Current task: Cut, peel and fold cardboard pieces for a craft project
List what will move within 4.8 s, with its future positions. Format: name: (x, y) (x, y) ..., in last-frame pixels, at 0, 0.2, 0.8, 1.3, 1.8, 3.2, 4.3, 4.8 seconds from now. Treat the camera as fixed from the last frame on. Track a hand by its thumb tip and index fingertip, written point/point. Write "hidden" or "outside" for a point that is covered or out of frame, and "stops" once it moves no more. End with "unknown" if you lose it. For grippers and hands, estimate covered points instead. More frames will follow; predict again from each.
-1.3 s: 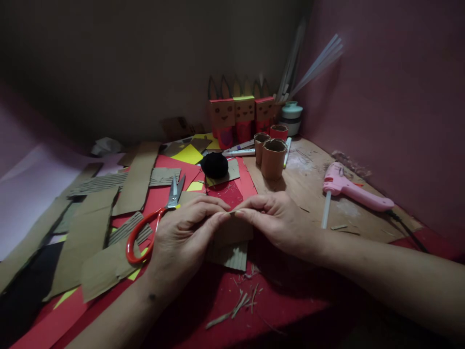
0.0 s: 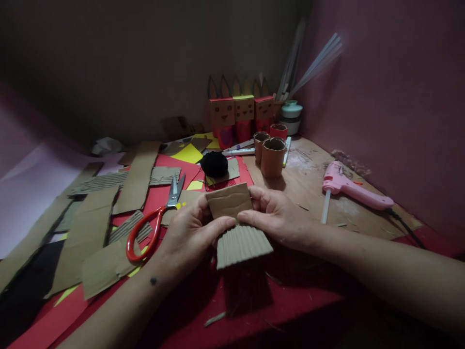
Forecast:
small brown cardboard piece: (237, 225) (237, 226) (233, 204) (231, 205) (227, 207) (225, 224) (232, 220) (229, 222)
left hand: (239, 217)/(234, 198) (237, 218)/(232, 200) (239, 221)/(228, 177) (234, 212)/(231, 193) (228, 204)/(223, 187) (225, 203)/(223, 213) (227, 207)/(224, 221) (226, 205)/(221, 223)
right hand: (236, 223)/(229, 207) (238, 226)/(228, 206) (247, 209)/(242, 206) (235, 214)/(231, 218) (233, 217)/(231, 223) (230, 228)/(235, 243) (227, 244)/(240, 263) (235, 205)/(243, 240)

